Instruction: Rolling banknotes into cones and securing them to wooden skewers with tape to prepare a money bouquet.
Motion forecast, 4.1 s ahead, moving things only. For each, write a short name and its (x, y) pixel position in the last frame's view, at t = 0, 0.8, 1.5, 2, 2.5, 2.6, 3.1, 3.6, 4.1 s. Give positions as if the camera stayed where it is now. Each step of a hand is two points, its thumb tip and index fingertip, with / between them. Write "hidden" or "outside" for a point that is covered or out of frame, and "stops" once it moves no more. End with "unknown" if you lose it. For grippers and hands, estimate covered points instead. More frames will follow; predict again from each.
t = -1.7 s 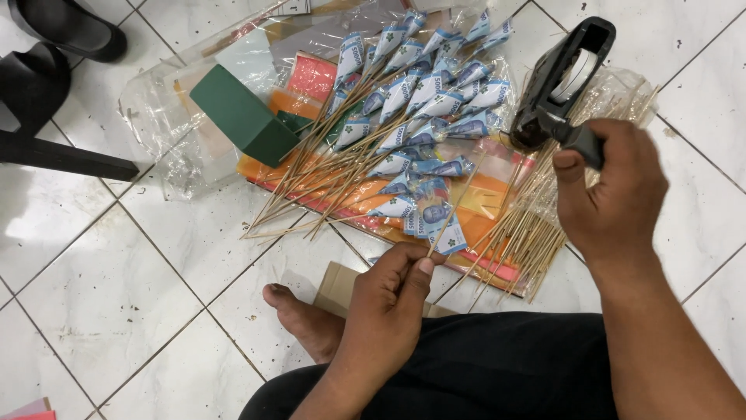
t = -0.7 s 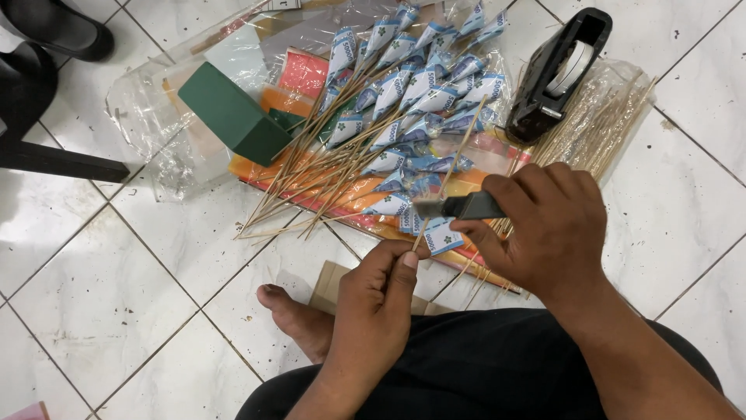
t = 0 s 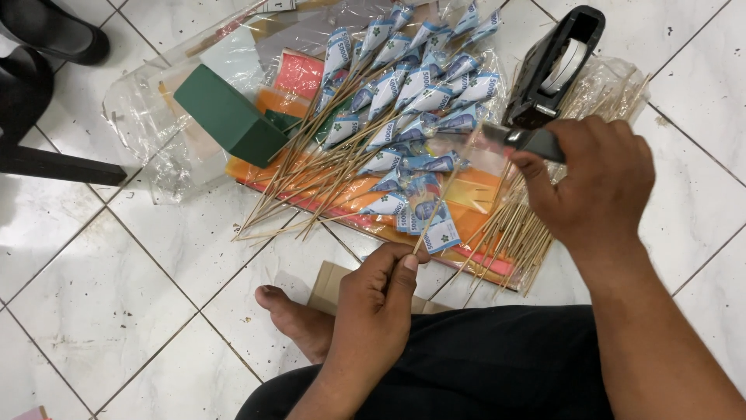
dark utility knife: (530, 142) (510, 158) (506, 167) stops
wooden skewer: (444, 190) (336, 131) (343, 127) (354, 133) (358, 140) (379, 171) (500, 195) (600, 154) (591, 150)
blue banknote rolled into a cone: (386, 262) (386, 262) (386, 262) (386, 262) (386, 262) (386, 262) (386, 262) (392, 256) (434, 256)
left hand: (414, 258)/(430, 255) (337, 219)/(360, 219) (341, 219)/(367, 216) (341, 215)/(362, 209) (345, 213)/(366, 209) (356, 216)/(373, 217) (392, 232)/(406, 223) (374, 261)/(379, 244) (439, 283)/(430, 252)
right hand: (515, 152)/(548, 142) (526, 193)/(518, 149) (487, 201)/(487, 206) (500, 188)/(501, 185) (518, 170)/(517, 170) (578, 160)/(594, 144) (539, 181)/(533, 180) (629, 129)/(647, 116) (614, 132)/(630, 120)

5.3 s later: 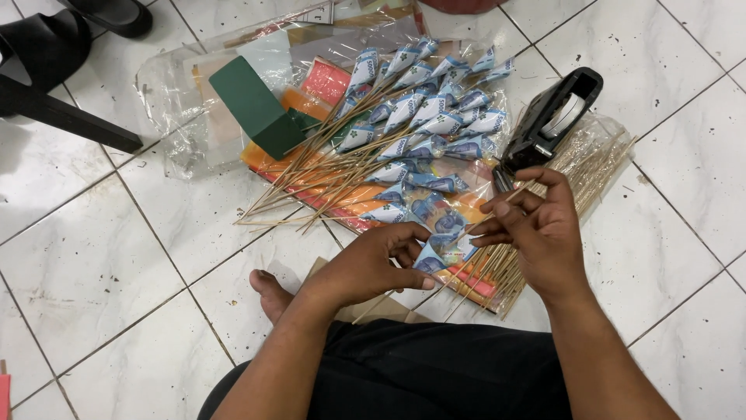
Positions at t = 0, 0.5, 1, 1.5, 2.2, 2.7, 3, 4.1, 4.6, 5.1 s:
wooden skewer: (452, 243) (439, 241) (426, 248) (418, 252) (412, 253) (408, 243) (412, 238) (378, 229) (370, 233) (353, 248)
blue banknote rolled into a cone: (430, 257) (418, 249) (417, 248) (420, 250) (408, 245) (405, 243) (402, 238) (373, 225) (371, 227) (367, 236)
strip of clear tape: hidden hidden hidden hidden hidden hidden hidden hidden (546, 158) (534, 186)
left hand: (428, 281)/(432, 242) (440, 261)/(439, 223) (432, 253)/(436, 238) (429, 253)/(438, 237) (428, 240)/(433, 232) (423, 240)/(429, 235) (423, 235)/(426, 237) (390, 220)/(397, 219) (390, 222)/(397, 221) (387, 232)/(395, 231)
right hand: (501, 207)/(522, 174) (468, 228)/(483, 211) (458, 239)/(475, 226) (457, 238)/(472, 223) (454, 232)/(466, 221) (515, 193)/(510, 181) (584, 145)/(576, 152) (537, 174)/(541, 174) (552, 163)/(544, 167) (535, 180)/(539, 188)

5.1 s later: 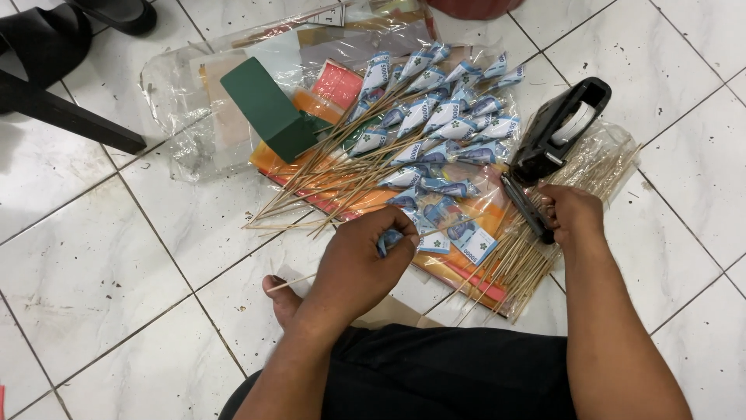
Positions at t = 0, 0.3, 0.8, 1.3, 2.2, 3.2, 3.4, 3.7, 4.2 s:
wooden skewer: (373, 253) (346, 278) (349, 287) (341, 284) (348, 286) (360, 283) (358, 281) (359, 277) (352, 280)
blue banknote rolled into a cone: (389, 241) (374, 272) (383, 288) (382, 287) (402, 301) (414, 302) (409, 299) stops
strip of clear tape: (540, 190) (511, 226) (444, 293) (441, 290) (450, 304) (457, 302) (459, 296) (464, 290) (464, 292)
left hand: (408, 237)/(414, 236) (385, 277)/(395, 278) (394, 293)/(395, 295) (392, 291)/(391, 293) (446, 305)/(401, 300) (447, 299)/(418, 296) (443, 293)/(414, 295) (441, 290)/(414, 292) (444, 289)/(409, 295)
right hand: (541, 185)/(545, 192) (524, 228)/(514, 222) (453, 300)/(445, 294) (451, 296)/(444, 293) (458, 306)/(454, 309) (463, 300)/(461, 302) (470, 300)/(453, 292) (484, 299)/(460, 278) (480, 293)/(476, 287)

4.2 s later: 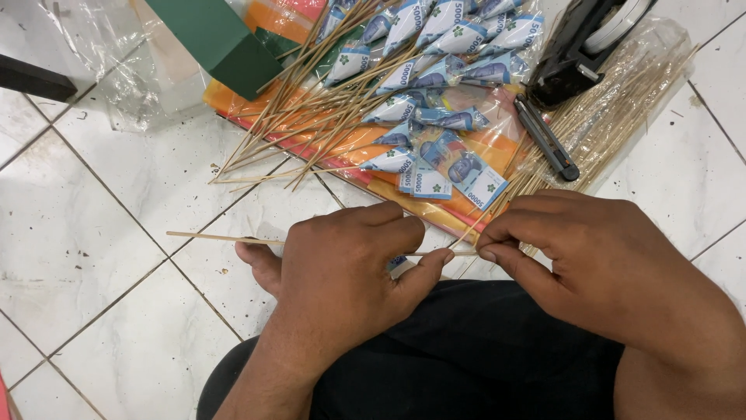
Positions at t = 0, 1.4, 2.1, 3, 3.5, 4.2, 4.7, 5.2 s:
wooden skewer: (332, 245) (324, 245) (386, 231) (458, 218) (460, 213) (413, 176) (451, 191) (469, 234)
blue banknote rolled into a cone: (399, 265) (385, 255) (366, 229) (416, 244) (417, 243) (375, 213) (442, 200) (465, 230)
strip of clear tape: (471, 253) (450, 243) (471, 199) (480, 203) (494, 186) (425, 149) hidden hidden
left hand: (445, 254)/(401, 262) (434, 243)/(391, 253) (425, 208)/(393, 236) (460, 222)/(453, 226) (457, 220)/(451, 226) (405, 197)/(400, 194) (452, 253)/(402, 160) (484, 262)/(472, 222)
right hand: (490, 252)/(485, 243) (453, 240)/(462, 245) (514, 210)/(461, 186) (486, 207)/(506, 202) (495, 199)/(535, 162) (394, 251)/(386, 195) (458, 239)/(477, 182) (474, 235)/(464, 208)

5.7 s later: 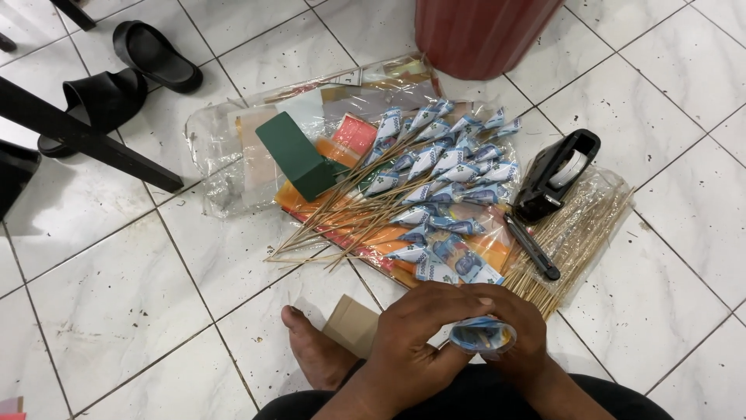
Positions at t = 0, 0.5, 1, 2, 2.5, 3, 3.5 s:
blue banknote rolled into a cone: (481, 335) (489, 353) (489, 359) (482, 355) (483, 356) (479, 340) (501, 361)
left hand: (473, 322)/(487, 306) (484, 339)/(493, 323) (486, 343)/(495, 330) (476, 326)/(490, 316) (468, 319)/(490, 317) (450, 313)/(485, 307) (477, 326)/(490, 328)
right hand: (469, 324)/(469, 299) (475, 321)/(459, 295) (470, 320)/(458, 294) (474, 325)/(458, 294) (475, 327)/(457, 297) (498, 311)/(491, 281) (508, 361)/(497, 339)

